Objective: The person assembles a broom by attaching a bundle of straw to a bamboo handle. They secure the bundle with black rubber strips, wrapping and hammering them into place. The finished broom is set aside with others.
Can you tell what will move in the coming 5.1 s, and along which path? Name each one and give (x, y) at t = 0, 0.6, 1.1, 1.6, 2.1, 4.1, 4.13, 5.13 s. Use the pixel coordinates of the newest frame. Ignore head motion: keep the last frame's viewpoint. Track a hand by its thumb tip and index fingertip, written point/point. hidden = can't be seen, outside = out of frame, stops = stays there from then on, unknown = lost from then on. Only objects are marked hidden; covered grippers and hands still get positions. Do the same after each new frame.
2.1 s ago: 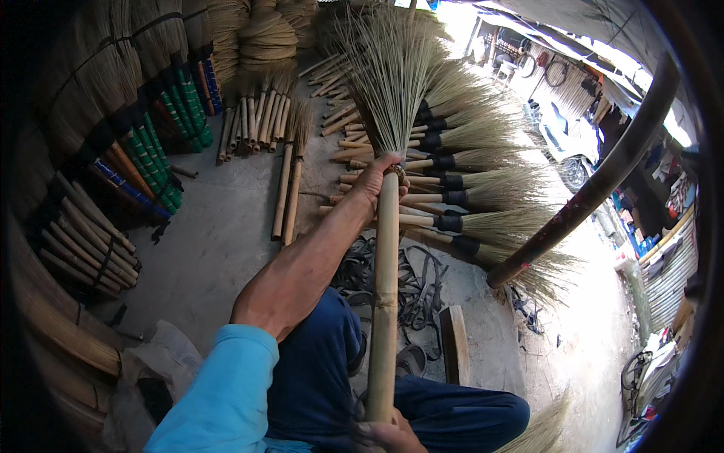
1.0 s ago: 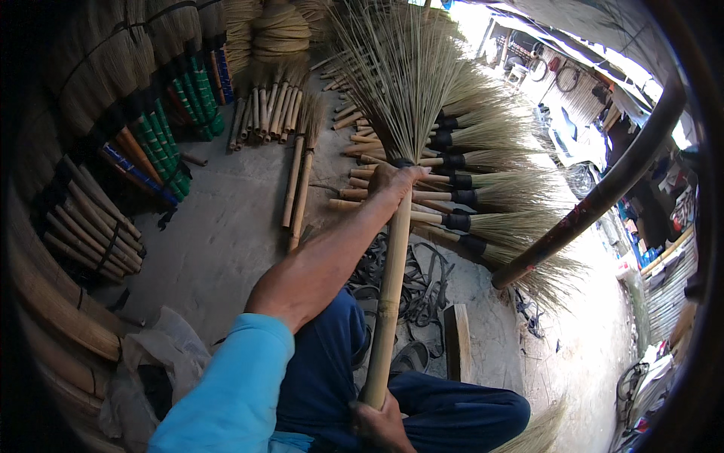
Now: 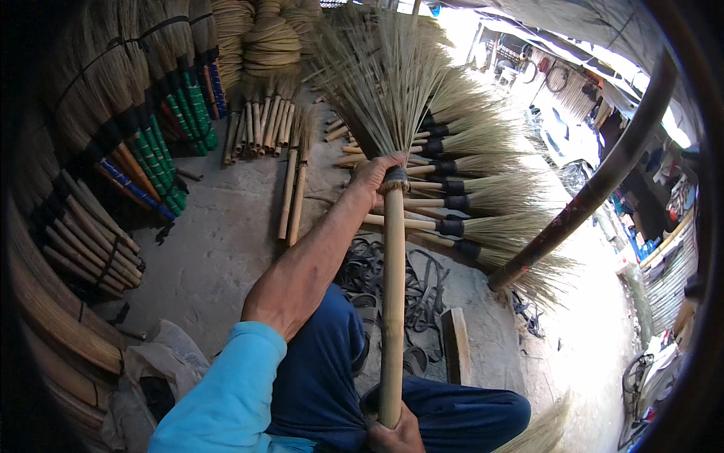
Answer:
straw broom with bamboo handle: (394, 178) (366, 193) (382, 183) (394, 165) (388, 178) (457, 303) (451, 304) (424, 330)
left hand: (402, 154)/(399, 158) (377, 168)/(367, 175) (390, 163)/(386, 170) (397, 137)/(399, 142) (394, 151)/(387, 157) (454, 313)/(478, 296) (449, 314)/(470, 298) (430, 346)/(436, 323)
right hand: (372, 422)/(375, 409) (363, 421)/(368, 404) (360, 419)/(363, 414) (381, 426)/(384, 418) (370, 408)/(373, 401) (484, 409)/(508, 396) (484, 408)/(506, 395) (425, 364)/(418, 363)

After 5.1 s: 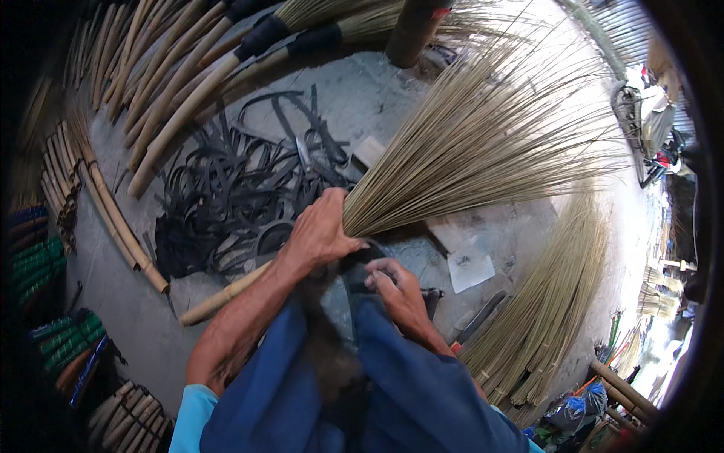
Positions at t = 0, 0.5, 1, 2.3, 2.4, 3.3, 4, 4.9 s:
straw broom with bamboo handle: (337, 221) (342, 207) (344, 210) (367, 225) (358, 227) (335, 206) (338, 210) (340, 209)
left hand: (364, 236)/(347, 194) (369, 219)/(347, 189) (369, 221)/(348, 192) (393, 251)/(380, 202) (383, 245)/(370, 201) (361, 218)/(341, 175) (360, 217)/(341, 179) (359, 216)/(343, 182)
right hand: (375, 274)/(366, 270) (359, 268)/(350, 265) (422, 198)/(418, 203) (373, 264)/(370, 264) (373, 263)/(369, 262) (371, 258)/(369, 257) (428, 222)/(424, 225) (433, 200)/(430, 186)

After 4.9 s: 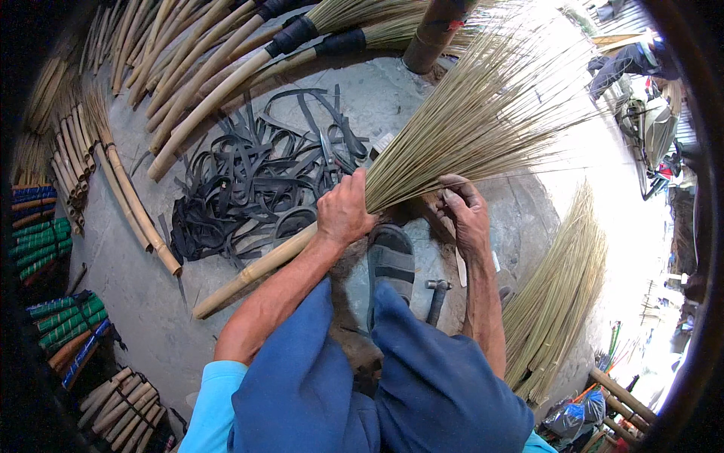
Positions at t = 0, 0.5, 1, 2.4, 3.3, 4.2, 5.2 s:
right hand: (446, 190)/(443, 179) (439, 191)/(436, 184) (436, 191)/(431, 189) (452, 189)/(455, 176) (451, 196)/(453, 184) (464, 181)/(464, 170) (449, 202)/(457, 196)

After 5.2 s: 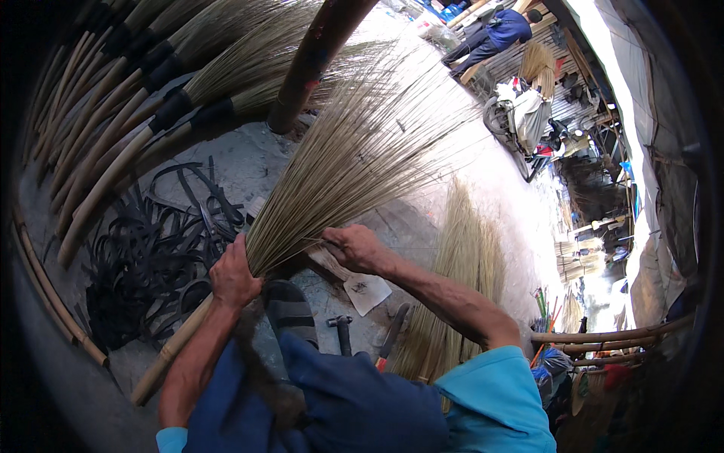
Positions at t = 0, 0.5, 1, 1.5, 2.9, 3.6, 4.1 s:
straw broom with bamboo handle: (244, 265) (243, 265) (247, 264) (244, 269) outside (262, 280) (237, 277)
left hand: (259, 272)/(242, 232) (259, 272)/(242, 230) (262, 271)/(241, 230) (263, 276)/(239, 230) (360, 391)/(223, 139) (285, 295)/(266, 240) (261, 283)/(238, 262)
right hand: (323, 247)/(329, 240) (306, 230)/(293, 242) (299, 213)/(296, 230) (317, 199)/(322, 206) (478, 179)/(494, 137) (355, 365)/(355, 348) (322, 335)/(317, 321)

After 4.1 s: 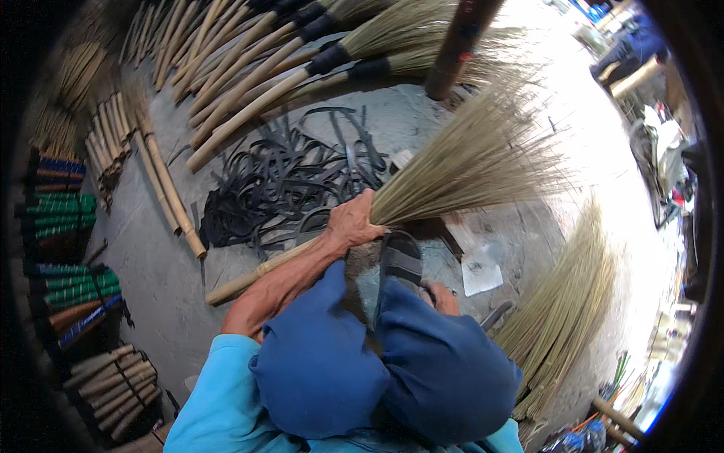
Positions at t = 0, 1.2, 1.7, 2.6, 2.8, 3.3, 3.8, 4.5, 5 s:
straw broom with bamboo handle: (365, 214) (351, 218) stops
left hand: (385, 228)/(371, 203) (310, 189)/(311, 172) (275, 139)/(273, 134) (276, 205)/(274, 191) (318, 192)/(312, 181) (243, 116)/(251, 116) (263, 196)/(261, 189) (303, 156)/(304, 149) (243, 140)/(247, 132)
right hand: (422, 297)/(423, 282) (381, 263)/(379, 258) (380, 264)/(377, 256) (381, 264)/(378, 257) (382, 264)/(378, 256) (381, 261)/(378, 255) (380, 262)/(377, 255) stops

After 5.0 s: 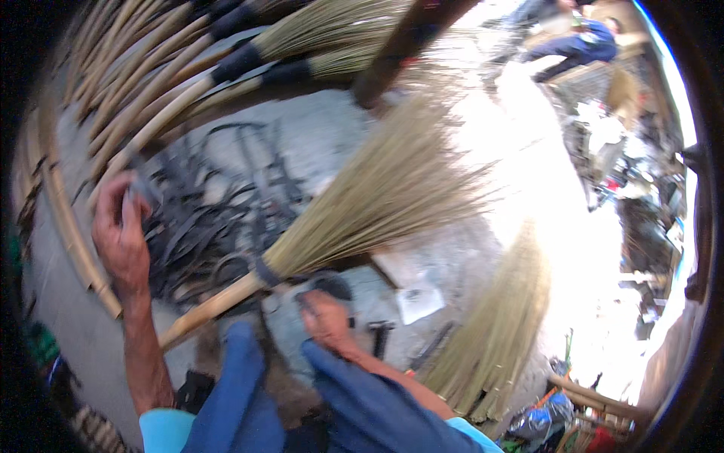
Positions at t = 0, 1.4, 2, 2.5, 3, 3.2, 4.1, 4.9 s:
black rubber strip: (145, 193) (267, 284) (375, 280) (441, 369) (529, 409) (559, 388) (491, 385) (429, 330)
left hand: (129, 192)/(132, 179) (249, 306)/(251, 287) (374, 287)/(376, 250) (355, 335)/(362, 303) (414, 384)/(424, 343) (415, 380)/(419, 348) (472, 396)/(432, 394) (440, 330)/(392, 331)
right hand: (306, 310)/(301, 296) (323, 254)/(313, 244) (396, 299)/(349, 274) (532, 379)/(529, 372) (595, 423)/(613, 395) (612, 404)/(623, 375) (510, 314)/(505, 306) (416, 361)/(426, 301)

